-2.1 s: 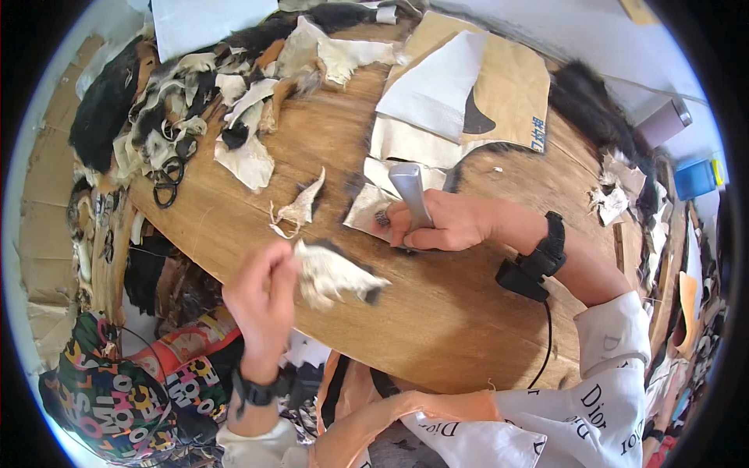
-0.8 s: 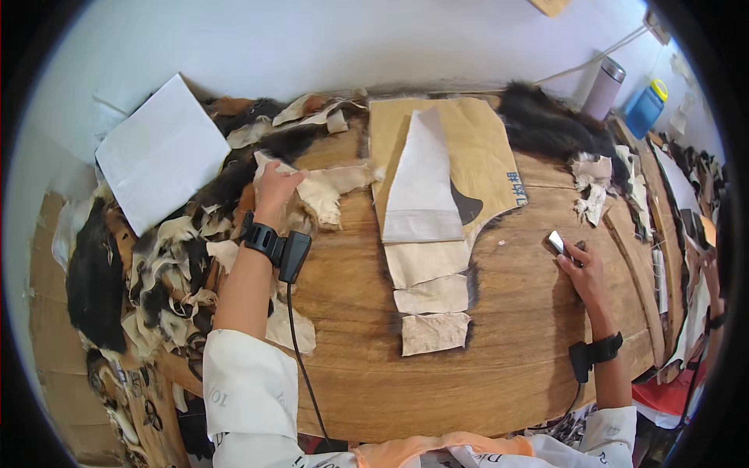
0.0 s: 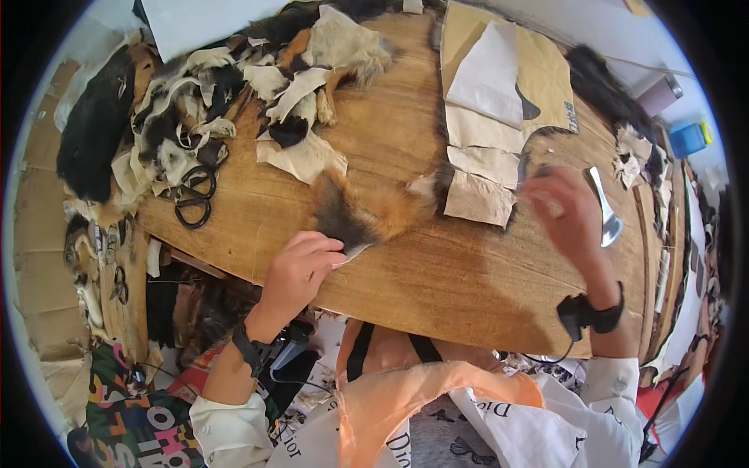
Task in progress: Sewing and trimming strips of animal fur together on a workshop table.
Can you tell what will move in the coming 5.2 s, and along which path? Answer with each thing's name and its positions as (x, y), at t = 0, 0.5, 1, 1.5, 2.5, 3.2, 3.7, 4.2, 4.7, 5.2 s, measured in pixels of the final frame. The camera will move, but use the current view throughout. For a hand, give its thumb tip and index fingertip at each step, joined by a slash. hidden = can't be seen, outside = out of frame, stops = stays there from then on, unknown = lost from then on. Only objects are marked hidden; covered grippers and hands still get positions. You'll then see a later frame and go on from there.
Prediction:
tan fur piece with cream backing: (365, 213) (381, 226) (448, 278) (459, 253) (460, 256) (460, 251) (465, 242) (465, 242) (465, 242) (464, 248)
needle with white thread: hidden hidden hidden hidden hidden hidden hidden (652, 274) (622, 233) (477, 217)
left hand: (329, 266)/(338, 258) (325, 258)/(330, 253) (421, 244)/(421, 248) (425, 220)/(421, 222) (452, 228)/(459, 209) (448, 217)/(457, 211) (419, 204)/(425, 196) (414, 207)/(421, 198) (442, 218)/(449, 210) (452, 218)/(462, 211)
right hand: (538, 205)/(534, 189) (439, 240)/(433, 219) (519, 271)/(520, 274) (521, 231)/(528, 237) (478, 232)/(483, 214) (478, 229)/(483, 224) (648, 262)/(648, 262) (659, 274)/(659, 273) (627, 240)/(626, 239) (488, 215)/(487, 209)

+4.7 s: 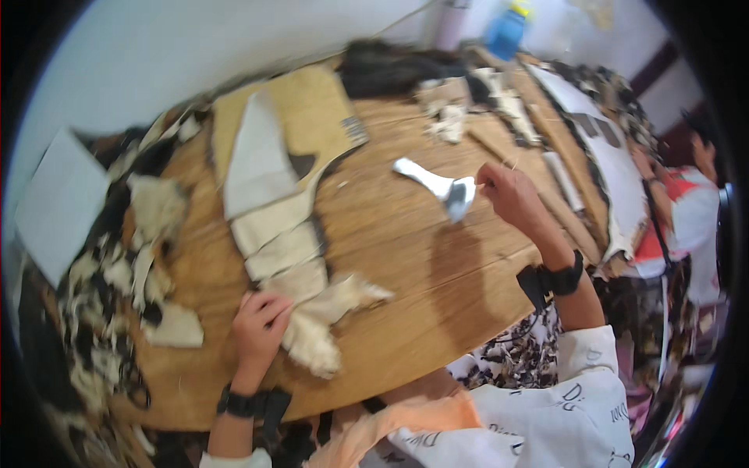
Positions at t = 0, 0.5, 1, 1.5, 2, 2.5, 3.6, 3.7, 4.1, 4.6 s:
tan fur piece with cream backing: (315, 325) (317, 324) (325, 331) (325, 311) (321, 316) (315, 326) stops
needle with white thread: (476, 187) (308, 295) (315, 291) (321, 287) (308, 290) (294, 294) (412, 288) (357, 294) (332, 297) (344, 352)
left hand: (287, 311)/(287, 302) (292, 307)/(295, 297) (303, 307)/(302, 300) (305, 300)/(303, 293) (296, 300)/(296, 294) (289, 302)/(290, 295) (297, 309)/(303, 296) stops
right hand: (486, 189)/(485, 188) (316, 287)/(312, 283) (316, 293)/(306, 281) (329, 290)/(310, 272) (319, 293)/(297, 282) (313, 311)/(302, 302) (470, 265)/(462, 254) (389, 303)/(379, 299) (346, 308)/(344, 299) (372, 364)/(369, 361)

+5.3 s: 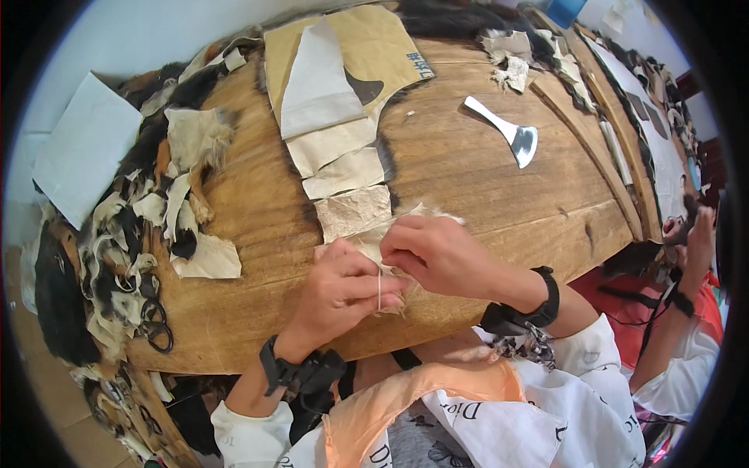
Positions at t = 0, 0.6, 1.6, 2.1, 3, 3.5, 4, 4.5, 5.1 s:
silver fan-bladed fur knife: (508, 131) (508, 131) (508, 131) (508, 131) (508, 131) (508, 131) (505, 128) (506, 130) (507, 153)
needle with white thread: (380, 281) (408, 282) (426, 272) (503, 281) (609, 176) hidden hidden hidden hidden
tan paper pattern template: (339, 73) (339, 73) (339, 73) (339, 73) (339, 73) (339, 73) (341, 83) (339, 125) (336, 127)
left hand: (386, 297)/(396, 282) (355, 231)/(354, 228) (351, 234)/(351, 228) (376, 254)/(375, 249) (362, 242)/(355, 248) (276, 106)/(270, 106) (345, 184)/(334, 164) (347, 287)/(362, 272) (348, 287)/(362, 268)
right hand: (394, 259)/(393, 255) (410, 265)/(409, 259) (437, 279)/(430, 274) (532, 285)/(524, 283) (619, 188)/(619, 189) (623, 167)/(629, 168) (499, 138)/(503, 130) (494, 126)/(496, 114) (486, 151)/(499, 144)

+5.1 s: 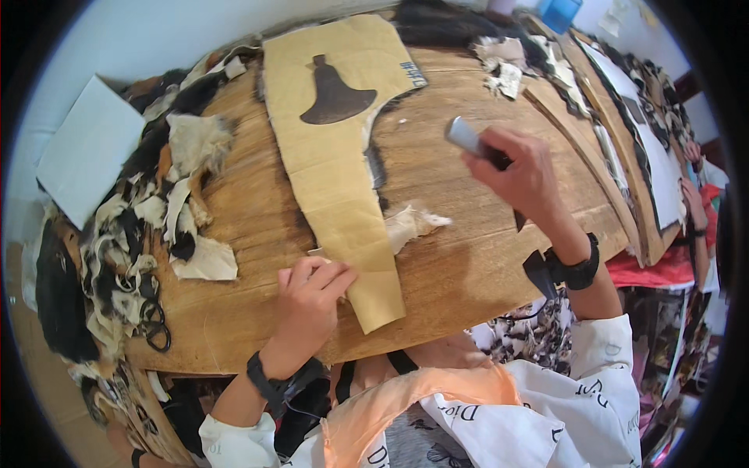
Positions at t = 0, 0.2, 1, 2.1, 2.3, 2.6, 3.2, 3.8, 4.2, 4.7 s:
silver fan-bladed fur knife: (494, 158) (416, 256) (346, 252) (327, 259) (305, 283) (400, 206) (361, 252) (354, 244) (369, 272) (438, 212)
tan fur piece with cream backing: (401, 228) (401, 228) (392, 239) hidden hidden (333, 274) (337, 273) (334, 284) hidden hidden
left hand: (340, 290)/(354, 271) (361, 296)/(364, 252) (368, 244)/(368, 245) (357, 243)/(350, 239) (333, 277)/(334, 248) (297, 250)/(298, 241) (323, 251)/(319, 248) (321, 268)/(318, 266) (349, 349)/(348, 351) (384, 332)/(398, 278)
right hand: (474, 157)/(487, 150) (417, 270)/(421, 247) (396, 223)/(399, 217) (403, 229)/(401, 174) (321, 294)/(296, 266) (403, 173)/(372, 175) (344, 252)/(338, 245) (339, 250)/(334, 241) (350, 273)/(343, 261) (437, 223)/(438, 206)

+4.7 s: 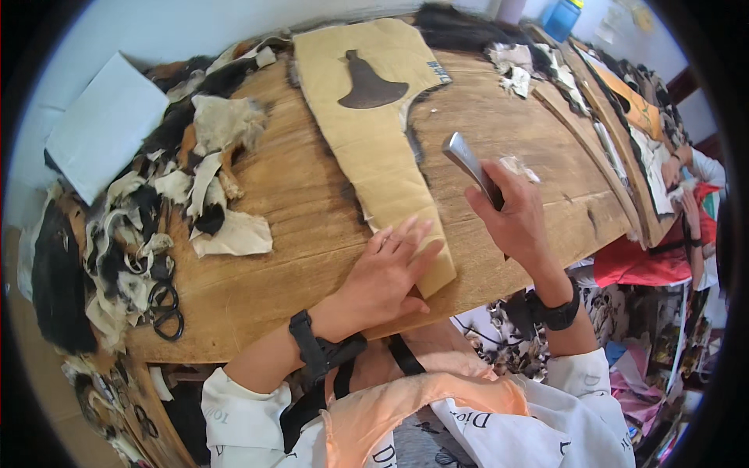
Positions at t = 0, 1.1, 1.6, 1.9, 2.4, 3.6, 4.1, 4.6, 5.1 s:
silver fan-bladed fur knife: (482, 178) (582, 100) (407, 170) (391, 219) (392, 220) (411, 205) (398, 220) (376, 235) (371, 219)
tan fur piece with cream backing: hidden (412, 221) (412, 221) (397, 237) (392, 241) (391, 238) (386, 252) (395, 258) hidden
tan paper pattern template: (367, 119) (372, 91) stops
left hand: (424, 306)/(439, 248) (339, 223)/(339, 215) (420, 270)/(413, 262) (436, 259)/(423, 249) (430, 265)/(416, 252) (419, 266)/(416, 256) (425, 265)/(418, 257) (427, 270)/(423, 263) (372, 302)/(366, 299)
right hand: (478, 191)/(478, 176) (558, 46)/(528, 45) (411, 199)/(403, 212) (413, 240)/(404, 244) (407, 244)/(398, 254) (423, 230)/(421, 228) (412, 244)/(401, 246) (398, 253)/(408, 239) (380, 249)/(401, 235)

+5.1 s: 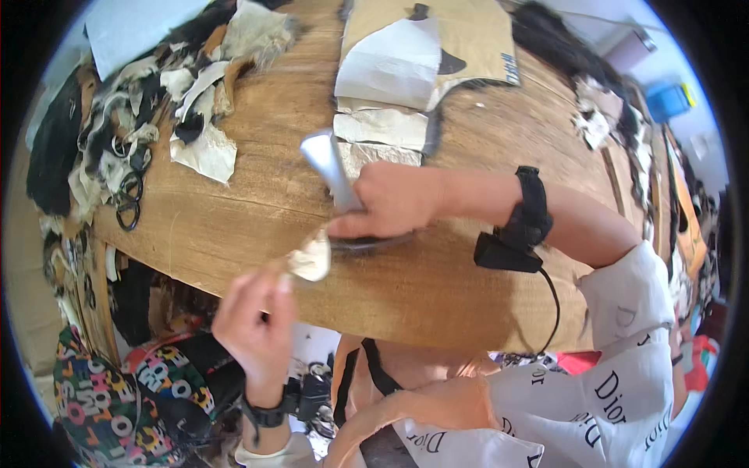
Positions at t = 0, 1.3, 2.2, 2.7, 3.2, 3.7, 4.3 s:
silver fan-bladed fur knife: (342, 193) (597, 255) (582, 235) stops
tan paper pattern template: (424, 53) (424, 53) (428, 42) (437, 49) (448, 35) (429, 15) (429, 15)
dark iron fan-shaped blade: (448, 61) (448, 61) (448, 61) (428, 18) (437, 9) stops
panel of sewn fur strips: (380, 126) (380, 126) (394, 164) (397, 167) (421, 137) (398, 98) (398, 98)
large black and tan fur scrap: hidden hidden hidden hidden hidden (145, 84) (151, 68)
left hand: (291, 285)/(285, 279) (466, 191)/(469, 176) (366, 25)/(363, 18) (376, 28)/(378, 22) (375, 10)/(375, 7) (133, 66)/(135, 69) (125, 63)/(127, 62)
right hand: (333, 231)/(371, 223) (579, 254)/(588, 241) (532, 53)/(555, 73) (507, 65)/(522, 74) (532, 60)/(538, 64) (529, 147)/(529, 143) (523, 155)/(525, 146)

